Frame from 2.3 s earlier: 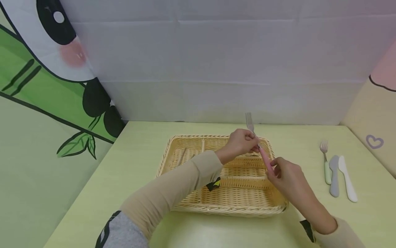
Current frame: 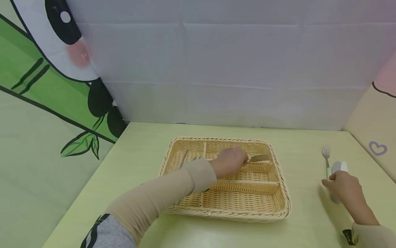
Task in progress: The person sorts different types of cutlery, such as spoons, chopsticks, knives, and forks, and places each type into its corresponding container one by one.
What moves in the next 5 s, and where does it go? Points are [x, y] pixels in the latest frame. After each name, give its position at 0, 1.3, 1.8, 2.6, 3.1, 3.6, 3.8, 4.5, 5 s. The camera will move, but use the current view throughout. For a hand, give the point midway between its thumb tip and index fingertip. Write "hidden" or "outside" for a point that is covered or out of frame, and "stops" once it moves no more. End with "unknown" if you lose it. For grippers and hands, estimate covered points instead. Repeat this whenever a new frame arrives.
pink-handled fork: [243, 163] [237, 176] stops
green-handled fork: [328, 167] [326, 167] [326, 167] [327, 166] [323, 159] [309, 153] [302, 152] [278, 153] [272, 154]
left hand: [237, 166] [231, 173] [231, 173] [236, 166] [242, 156] [247, 148] [250, 148] [263, 147] [263, 148]
right hand: [320, 179] [319, 181] [321, 182] [323, 182] [318, 181] [305, 177] [299, 175] [279, 176] [273, 177]

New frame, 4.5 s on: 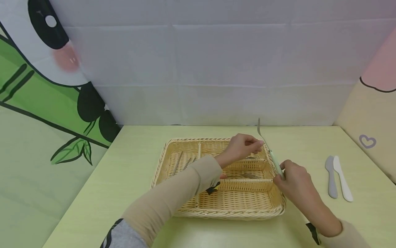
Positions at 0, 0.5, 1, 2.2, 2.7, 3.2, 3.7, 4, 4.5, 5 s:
green-handled fork: [270, 151] [265, 151] [261, 150] [248, 137] [246, 144] [244, 154] [240, 164] [239, 165] [236, 170] [234, 172]
left hand: [257, 145] [257, 146] [254, 145] [246, 134] [245, 148] [240, 158] [233, 166] [232, 166] [228, 169] [227, 171]
right hand: [273, 173] [268, 175] [263, 172] [285, 167] [296, 170] [308, 175] [317, 178] [321, 181] [324, 188] [327, 188]

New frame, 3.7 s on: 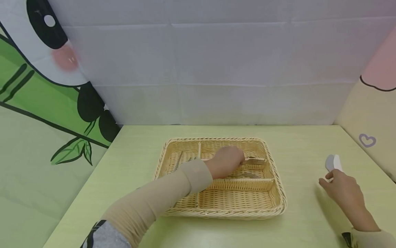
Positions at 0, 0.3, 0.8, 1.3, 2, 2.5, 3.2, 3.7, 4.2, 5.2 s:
green-handled fork: [239, 163] [239, 165] [236, 169] [234, 172] stops
gray plastic knife: [331, 176] [331, 176] [331, 176] [331, 176] hidden hidden [323, 164] [307, 155] [292, 148] [275, 149]
left hand: [233, 165] [232, 166] [228, 168] [227, 170] [228, 171] [227, 168] [234, 161] [241, 155] [253, 153] [265, 151]
right hand: [317, 177] [320, 180] [324, 187] [326, 187] unknown

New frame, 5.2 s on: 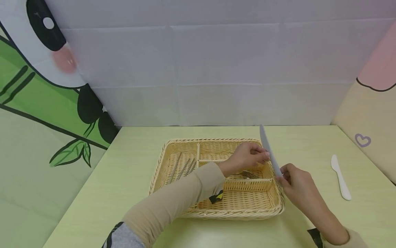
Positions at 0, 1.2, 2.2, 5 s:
gray plastic knife: [271, 154] [268, 154] [260, 165] [232, 197]
left hand: [263, 155] [261, 154] [251, 168] [223, 198]
right hand: [271, 175] [265, 174] [292, 174] unknown

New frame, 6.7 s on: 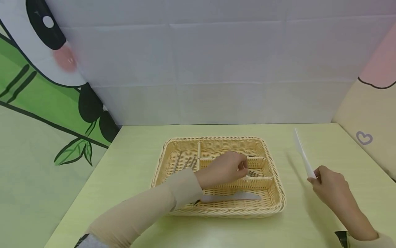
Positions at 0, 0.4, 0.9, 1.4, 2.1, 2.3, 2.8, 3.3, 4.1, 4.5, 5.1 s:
white plastic knife: [305, 158] [289, 157] [273, 158] [265, 159] [262, 157] [258, 155] [246, 155] [244, 176] [236, 197] [233, 203] [232, 204]
left hand: [242, 172] [248, 161] [256, 155] [258, 155] [254, 152] [251, 149] [243, 152] [244, 174] [231, 200] [229, 199] [205, 176]
right hand: [305, 179] [289, 178] [275, 180] [268, 183] [263, 182] [263, 182] [267, 180] [267, 174] [267, 173] stops

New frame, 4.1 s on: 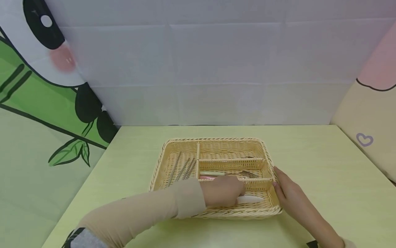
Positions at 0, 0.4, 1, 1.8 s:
left hand: [231, 202] [228, 201] [204, 177] [158, 157]

